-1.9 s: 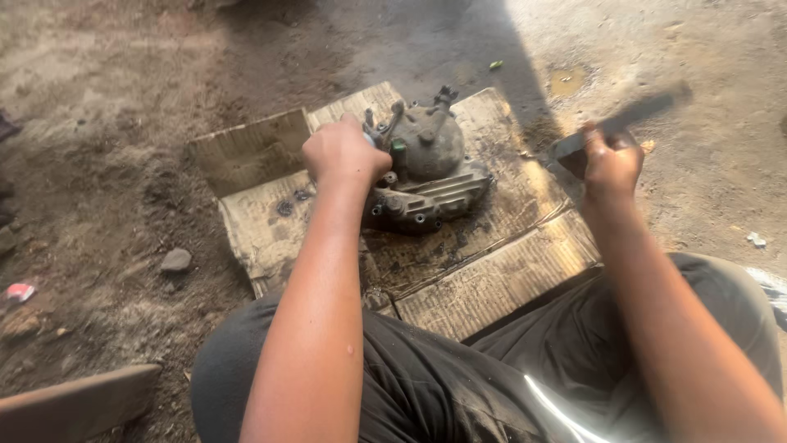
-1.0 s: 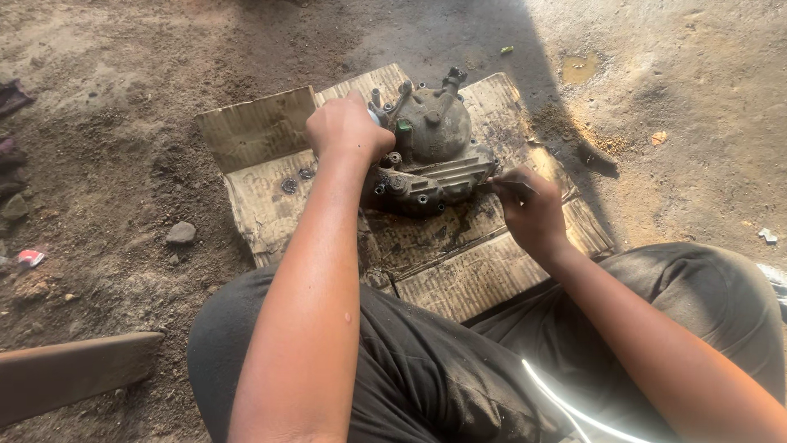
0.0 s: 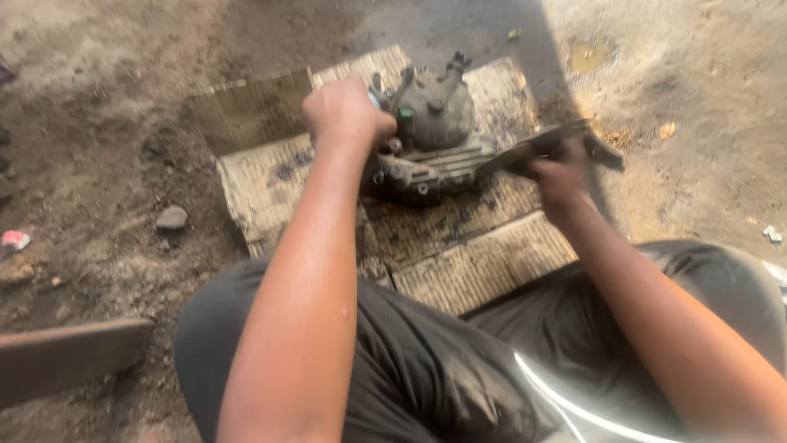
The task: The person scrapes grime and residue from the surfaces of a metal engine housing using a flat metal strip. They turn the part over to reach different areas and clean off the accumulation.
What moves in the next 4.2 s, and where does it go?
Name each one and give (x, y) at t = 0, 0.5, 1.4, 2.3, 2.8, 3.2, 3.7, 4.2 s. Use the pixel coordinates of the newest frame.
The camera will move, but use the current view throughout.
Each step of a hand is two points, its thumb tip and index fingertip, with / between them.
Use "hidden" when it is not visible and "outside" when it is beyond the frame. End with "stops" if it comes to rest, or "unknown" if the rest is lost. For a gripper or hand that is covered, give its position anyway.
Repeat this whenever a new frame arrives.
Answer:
flat metal strip: (535, 148) (558, 128) (556, 132) (525, 145) (554, 138) (526, 156) (535, 147) (547, 136)
left hand: (379, 128)/(358, 115) (377, 127)/(355, 105) (379, 132)/(354, 109) (382, 128)/(355, 105) (378, 125)/(351, 103) stops
right hand: (513, 160)/(516, 153) (534, 137)/(533, 136) (531, 148)/(530, 142) (510, 160)/(511, 149) (543, 135)/(541, 133) (528, 153)/(532, 145) stops

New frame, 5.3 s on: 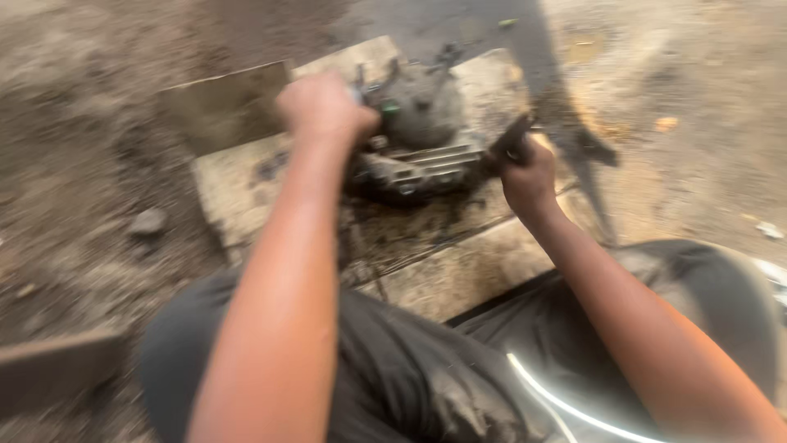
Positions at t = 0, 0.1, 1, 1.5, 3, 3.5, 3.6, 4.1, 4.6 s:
flat metal strip: (507, 143) (531, 125) (468, 175) (504, 138) (476, 192) (465, 183) (463, 184) (473, 187) (487, 199)
left hand: (366, 116)/(337, 100) (366, 121)/(333, 93) (351, 117)/(326, 92) (361, 118)/(336, 101) (355, 129)/(332, 110) (357, 129)/(332, 107) (356, 127)/(333, 104) (360, 124)/(334, 111) (364, 130)/(338, 115)
right hand: (499, 146)/(499, 143) (515, 140)/(515, 135) (467, 179)/(461, 180) (493, 151)/(494, 149) (449, 193)/(457, 194) (439, 196)/(448, 192) (446, 189)/(448, 190) (455, 186)/(461, 191) (467, 194)/(469, 210)

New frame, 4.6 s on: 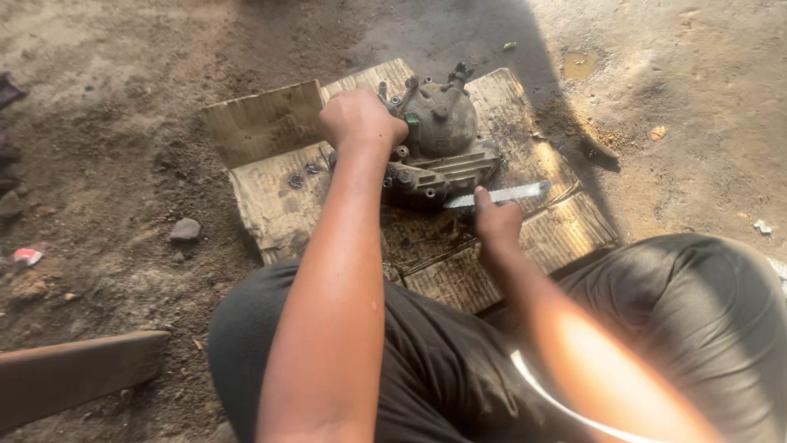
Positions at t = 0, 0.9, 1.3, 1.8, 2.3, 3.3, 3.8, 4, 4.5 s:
flat metal strip: (498, 196) (534, 168) (515, 165) (532, 156) (507, 167) (520, 166) (524, 139) (521, 158) (513, 167)
right hand: (480, 191)/(481, 206) (519, 167)/(525, 163) (503, 168)/(513, 163) (530, 150)/(530, 150) (498, 164)/(508, 160) (512, 159)/(516, 159) (519, 137)/(522, 140) (513, 157)/(523, 151) (506, 163)/(512, 160)

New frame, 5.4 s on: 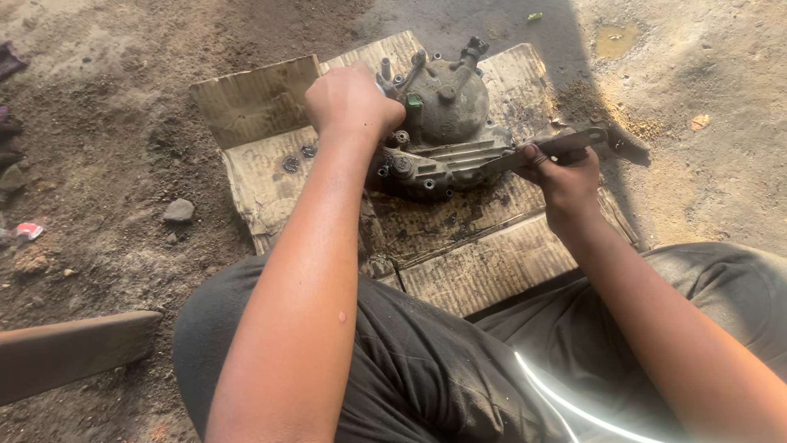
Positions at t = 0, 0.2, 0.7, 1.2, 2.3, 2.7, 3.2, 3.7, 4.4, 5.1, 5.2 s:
metal engine housing: (437, 128) (439, 129) (440, 126) (436, 130) (434, 132) (436, 133) (433, 132) (439, 135) (432, 141) (455, 114) (454, 115)
flat metal strip: (542, 151) (502, 181) (540, 156) (531, 149) (554, 158) (540, 156) (538, 160) (604, 133) (586, 191) stops
left hand: (380, 113)/(363, 98) (380, 113)/(362, 97) (382, 112)/(363, 94) (381, 112)/(363, 107) (381, 120)/(360, 110) (382, 119)/(364, 107) (378, 120)/(362, 114) (390, 126)/(361, 101) (372, 74)/(382, 105) (445, 67)/(448, 94) (436, 71)/(440, 95)
right hand: (532, 148)/(535, 148) (490, 178)/(490, 180) (525, 153)/(534, 153) (528, 137)/(531, 141) (549, 151)/(549, 156) (536, 147)/(537, 153) (533, 151)/(530, 157) (597, 124)/(592, 123) (477, 150)/(483, 137) (557, 106)/(510, 122) (554, 91)/(516, 104)

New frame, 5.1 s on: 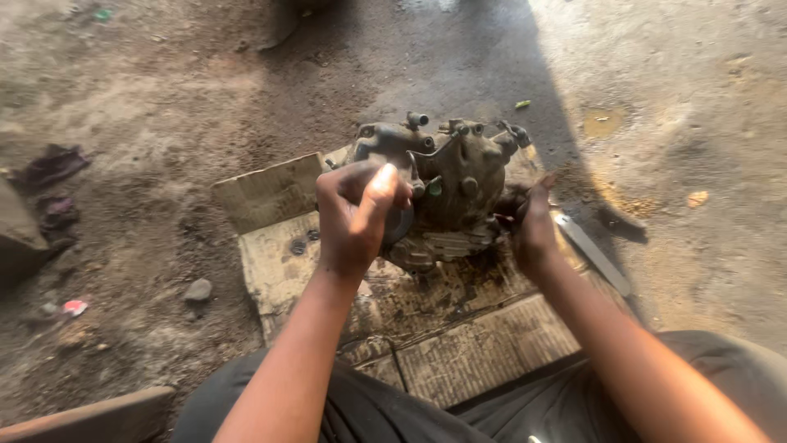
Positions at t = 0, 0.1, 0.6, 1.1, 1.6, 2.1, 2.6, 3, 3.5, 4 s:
metal engine housing: (433, 193) (434, 193) (454, 196) (452, 196) (453, 235) (455, 218) (443, 213) (431, 215) (439, 213) (434, 227)
left hand: (395, 174)/(408, 193) (388, 174)/(401, 191) (357, 187)/(367, 163) (315, 203)/(338, 204) (327, 193)/(338, 197) (311, 190)/(339, 192) (296, 194)/(323, 191) (303, 203)/(309, 204) (370, 232)/(331, 222) (515, 223)/(479, 177)
right hand: (555, 176)/(507, 185) (550, 159)/(515, 165) (564, 150)/(533, 145) (597, 140)/(563, 136) (568, 159)/(536, 155) (579, 164)/(546, 154) (551, 173)/(517, 163) (523, 148)/(504, 156) (549, 147)/(508, 159) (494, 146)/(483, 153)

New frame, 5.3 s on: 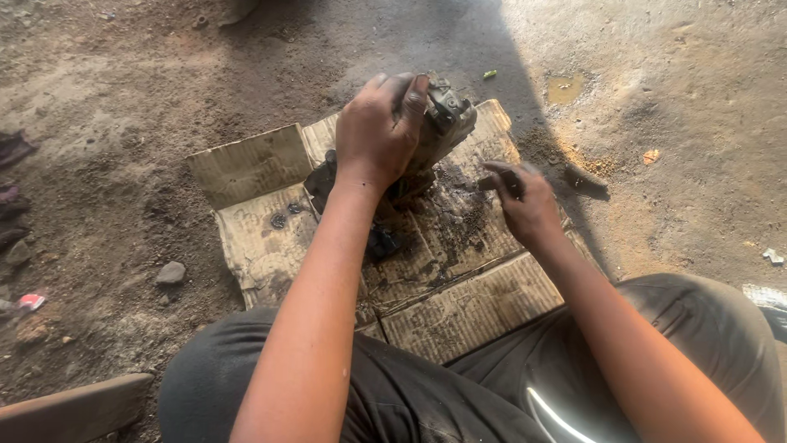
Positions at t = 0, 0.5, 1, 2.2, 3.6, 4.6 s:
metal engine housing: (403, 160) (400, 158) (397, 158) (388, 153) (386, 154) (386, 162)
flat metal strip: (504, 181) (509, 170) (450, 201) (419, 203) (406, 209) (421, 204)
left hand: (426, 82)/(413, 84) (419, 78)/(410, 81) (429, 78)/(409, 75) (421, 76)/(404, 69) (420, 73)/(406, 70) (423, 77)/(412, 81)
right hand: (497, 182)/(493, 170) (512, 210)/(495, 181) (468, 220)/(453, 197) (425, 194)/(423, 227) (415, 197)/(432, 228) (421, 188)/(429, 222)

